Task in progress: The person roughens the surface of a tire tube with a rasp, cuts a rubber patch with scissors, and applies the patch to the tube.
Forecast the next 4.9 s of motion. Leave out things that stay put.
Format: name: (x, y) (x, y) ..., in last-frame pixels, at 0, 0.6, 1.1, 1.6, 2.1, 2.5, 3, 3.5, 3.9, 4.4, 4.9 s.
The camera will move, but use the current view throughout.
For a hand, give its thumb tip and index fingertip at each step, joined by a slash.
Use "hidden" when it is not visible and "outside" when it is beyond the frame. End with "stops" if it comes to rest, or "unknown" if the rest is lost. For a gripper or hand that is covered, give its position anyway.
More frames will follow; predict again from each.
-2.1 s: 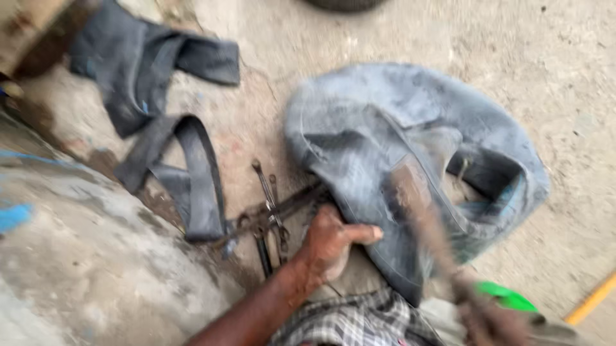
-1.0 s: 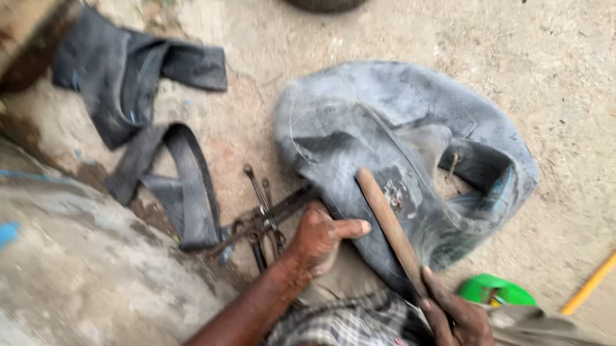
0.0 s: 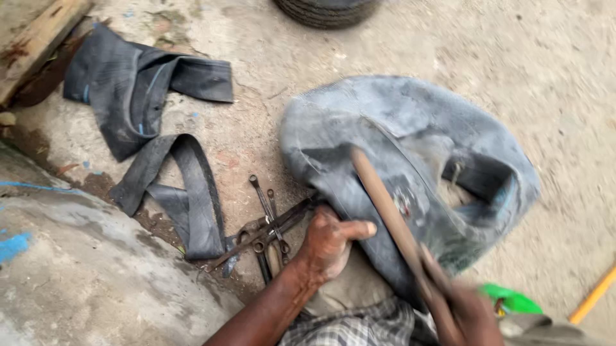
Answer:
gray rubber inner tube: (408, 180) (410, 183) (410, 183) (413, 186) (409, 188) (406, 187) (410, 187) (413, 186) (415, 184) (421, 186) (421, 182)
long rusty metal rasp: (391, 213) (346, 153) (349, 151) (353, 147) (361, 134) (361, 148) (372, 140) (400, 136) (419, 265) (334, 166) (319, 149)
left hand: (368, 234)/(369, 231) (364, 227)/(363, 205) (364, 227)/(365, 211) (364, 224)/(364, 210) (358, 225)/(363, 191) (359, 223)/(364, 200) (358, 221)/(362, 203) (359, 222)/(360, 198) (381, 259)/(375, 251) (366, 246)/(367, 242) (367, 236)/(366, 235)
right hand: (426, 282)/(426, 250) (395, 228)/(395, 197) (396, 227)/(398, 198) (403, 219)/(406, 189) (401, 216)/(407, 185) (406, 227)/(408, 199) (404, 211)/(407, 179) (430, 220)/(437, 186) (453, 326)/(455, 299) (404, 244)/(403, 214) (394, 222)/(391, 197)

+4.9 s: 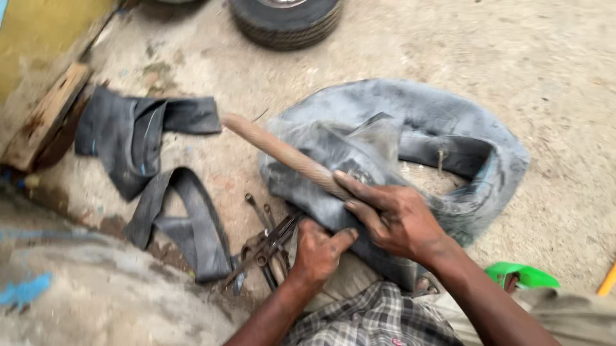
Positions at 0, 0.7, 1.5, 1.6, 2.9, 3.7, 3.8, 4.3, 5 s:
long rusty metal rasp: (296, 161) (394, 166) (385, 232) (338, 185) (409, 192) (319, 182) (333, 166) (405, 203) (368, 206)
left hand: (354, 233)/(353, 232) (353, 235)/(346, 233) (364, 237)/(359, 233) (355, 236)/(353, 223) (352, 239)/(350, 218) (350, 237)/(352, 213) (346, 236)/(346, 215) (367, 233)/(358, 205) (371, 231)/(368, 227)
right hand: (379, 216)/(372, 192) (427, 234)/(424, 201) (417, 275)/(412, 240) (390, 240)/(385, 210) (439, 244)/(434, 216) (383, 221)/(371, 195) (400, 211)/(391, 187) (425, 266)/(424, 239) (410, 258)/(408, 228)

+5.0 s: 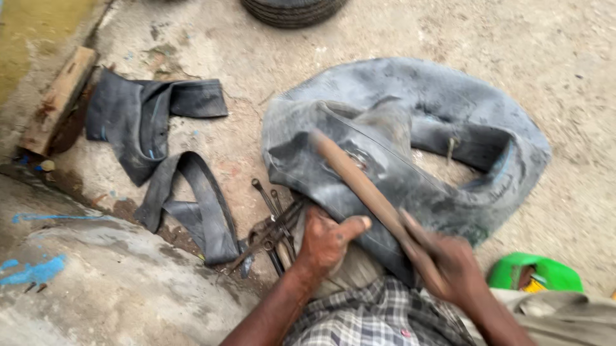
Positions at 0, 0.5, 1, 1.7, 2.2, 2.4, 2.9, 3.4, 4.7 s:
gray rubber inner tube: (404, 161) (398, 159) (401, 160) (404, 162) (402, 159) (406, 162) (407, 163) (406, 164) (425, 167)
long rusty metal rasp: (369, 194) (374, 194) (379, 203) (386, 204) (379, 190) (369, 149) (333, 165) (322, 152) (397, 203)
left hand: (368, 222)/(365, 217) (370, 220)/(367, 218) (369, 219)/(365, 217) (367, 219)/(367, 192) (368, 219)/(369, 211) (363, 221)/(360, 199) (363, 221)/(362, 204) (364, 223)/(364, 203) (350, 223)/(327, 216)
right hand: (410, 248)/(410, 218) (415, 245)/(408, 212) (419, 251)/(410, 215) (409, 259)/(413, 226) (417, 248)/(418, 219) (417, 203)/(417, 176) (401, 206)/(388, 181) (395, 194)/(383, 166) (417, 267)/(420, 237)

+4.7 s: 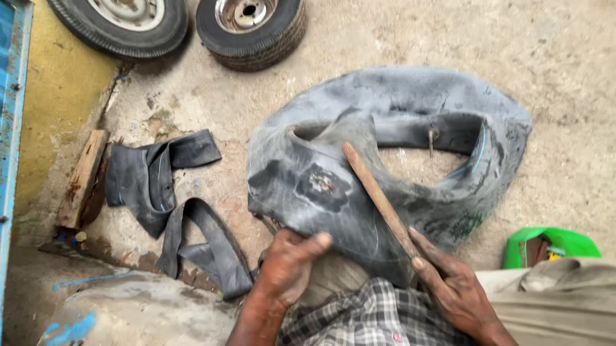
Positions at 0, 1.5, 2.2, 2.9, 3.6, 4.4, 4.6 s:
long rusty metal rasp: (384, 207) (338, 149) (395, 214) (346, 141) (403, 197) (339, 149) (398, 208)
left hand: (327, 237)/(308, 234) (373, 239)/(372, 223) (378, 243)/(378, 238) (378, 239)/(380, 229) (366, 245)/(366, 237) (374, 243)/(378, 240) (377, 245)/(383, 245)
right hand: (416, 266)/(415, 235) (396, 216)/(394, 183) (432, 269)/(427, 230) (402, 212)/(400, 183) (430, 249)/(430, 213) (409, 200)/(400, 172) (444, 242)/(432, 206)

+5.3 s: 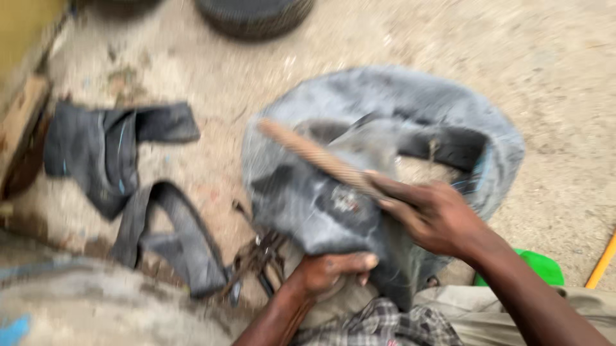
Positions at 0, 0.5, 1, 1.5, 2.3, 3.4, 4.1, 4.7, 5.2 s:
gray rubber inner tube: (380, 177) (381, 178) (378, 177) (379, 180) (378, 175) (379, 180) (370, 191) (372, 184) (375, 184)
long rusty metal rasp: (328, 163) (327, 162) (317, 151) (321, 149) (381, 191) (317, 148) (396, 179) (384, 198) (381, 191)
left hand: (373, 259)/(377, 254) (374, 257)/(378, 251) (375, 257)/(380, 253) (379, 257)/(383, 249) (388, 260)/(396, 262) (388, 257)/(392, 258) (315, 255)/(315, 212) (300, 264)/(297, 287) (297, 250)/(298, 251)
right hand: (395, 210)/(382, 176) (398, 215)/(385, 184) (396, 198)/(386, 171) (401, 195)/(387, 168) (427, 229)/(413, 194) (386, 183)/(375, 155) (440, 243)/(432, 210) (430, 257)/(425, 222) (421, 248)/(418, 217)

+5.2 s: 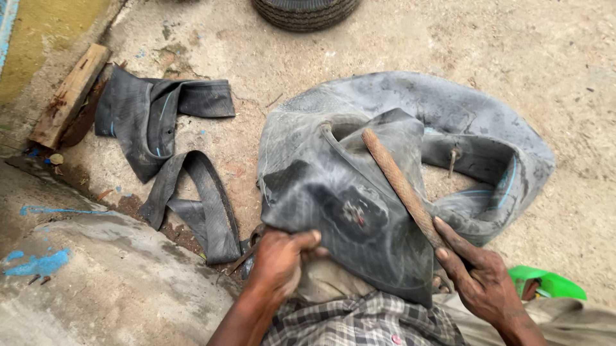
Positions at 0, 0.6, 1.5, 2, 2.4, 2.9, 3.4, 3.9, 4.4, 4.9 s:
gray rubber inner tube: (398, 181) (398, 181) (387, 177) (385, 177) (387, 178) (391, 177) (390, 175) (394, 177) stops
long rusty metal rasp: (403, 190) (404, 187) (412, 224) (408, 204) (442, 175) (427, 210) (424, 233) (399, 198) stops
left hand: (313, 234)/(314, 235) (341, 249)/(336, 249) (367, 255)/(375, 233) (368, 250)/(376, 224) (371, 238)/(382, 225) (363, 245)/(375, 229) (358, 242)/(370, 223) (360, 237)/(367, 226) (357, 242)/(368, 222) (357, 239)/(365, 237)
right hand: (436, 251)/(438, 221) (440, 251)/(441, 224) (456, 264)/(452, 239) (456, 246)/(450, 211) (469, 227)/(464, 193) (461, 251)/(454, 214) (469, 265)/(465, 227) (440, 251)/(433, 211) (435, 247)/(429, 207) (433, 251)/(427, 213)

